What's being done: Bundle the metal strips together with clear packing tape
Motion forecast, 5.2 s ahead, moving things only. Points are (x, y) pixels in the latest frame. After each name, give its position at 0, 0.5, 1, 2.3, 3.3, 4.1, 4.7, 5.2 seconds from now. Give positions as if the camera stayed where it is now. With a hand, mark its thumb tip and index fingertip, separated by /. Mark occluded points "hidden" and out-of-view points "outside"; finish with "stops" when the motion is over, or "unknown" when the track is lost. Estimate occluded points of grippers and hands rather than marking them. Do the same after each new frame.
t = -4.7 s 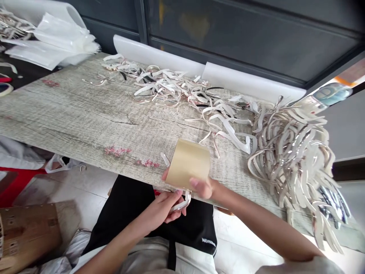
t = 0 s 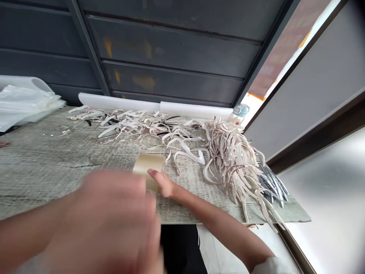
small bunch of curved metal strips: hidden (126, 128) (108, 157) (108, 157) (122, 166) (130, 156) (124, 217) (133, 235)

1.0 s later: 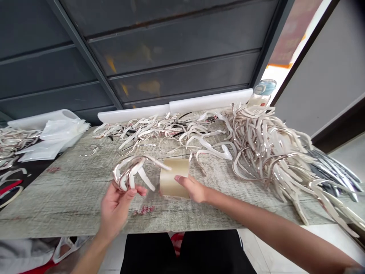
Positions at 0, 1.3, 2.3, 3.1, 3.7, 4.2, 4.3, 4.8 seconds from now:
small bunch of curved metal strips: (132, 169) (132, 169) (146, 174) (152, 163) (159, 226) (172, 242) (173, 241) (174, 240)
left hand: (136, 182)/(133, 178) (137, 176)/(137, 177) (151, 183)/(155, 184) (154, 170)/(157, 174) (156, 237)/(164, 258) (183, 244)/(188, 256) (184, 243)/(186, 258) (168, 244)/(176, 270)
right hand: (173, 176)/(162, 182) (174, 175)/(162, 179) (175, 173)/(163, 175) (175, 173)/(161, 175) (175, 173)/(165, 179) (175, 174)/(165, 175) (175, 173)/(165, 171) (175, 172)/(166, 169)

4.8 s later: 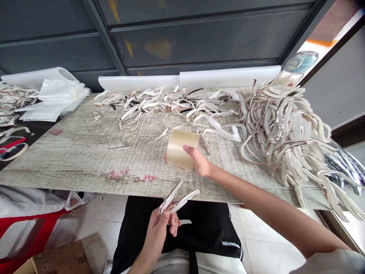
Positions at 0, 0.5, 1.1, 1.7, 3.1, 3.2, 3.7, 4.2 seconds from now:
roll of clear packing tape: (182, 149) (183, 149) (186, 147) (185, 146) (186, 146) (184, 148) (173, 179) hidden
small bunch of curved metal strips: (173, 204) (150, 201) (162, 161) (158, 171) (181, 196) (177, 194) (179, 191) (181, 188)
left hand: (168, 206)/(172, 226) (153, 179)/(137, 201) (169, 166)/(163, 162) (160, 181)/(160, 176) (187, 208)/(189, 219) (182, 205)/(185, 218) (185, 203)/(180, 220) (185, 198)/(185, 222)
right hand: (180, 144)/(170, 142) (182, 145)/(169, 149) (187, 141)/(174, 143) (187, 140)/(174, 139) (186, 141)/(174, 142) (185, 142)/(172, 144) (178, 212)/(173, 200) unknown

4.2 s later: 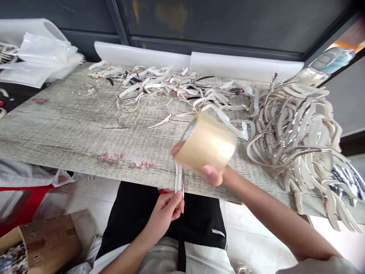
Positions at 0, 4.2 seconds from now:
left hand: (183, 190)/(180, 214) (176, 193)/(177, 213)

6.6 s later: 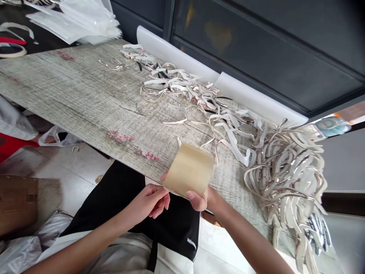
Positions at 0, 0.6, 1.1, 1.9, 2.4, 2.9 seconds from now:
roll of clear packing tape: (189, 171) (218, 153) (224, 150) (225, 150) (220, 151) (219, 151)
small bunch of curved metal strips: (179, 142) (172, 168) (178, 164) (173, 181) (170, 187) (170, 197)
left hand: (171, 187)/(165, 209) (168, 181)/(160, 198) (176, 164)/(177, 151) (175, 180)/(168, 174) (165, 191)/(163, 198) (167, 198)/(157, 209)
right hand: (188, 204)/(172, 189) (243, 147)/(220, 140) (248, 145)/(224, 136) (250, 143)/(228, 136) (243, 145)/(221, 138) (241, 145)/(220, 137)

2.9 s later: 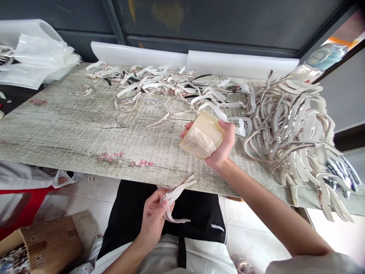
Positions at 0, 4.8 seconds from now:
roll of clear packing tape: (202, 135) (193, 133)
small bunch of curved metal strips: (173, 196) (174, 178)
left hand: (168, 198)/(165, 211) (174, 187)/(183, 200)
right hand: (220, 121)/(197, 122) (203, 122)/(180, 127)

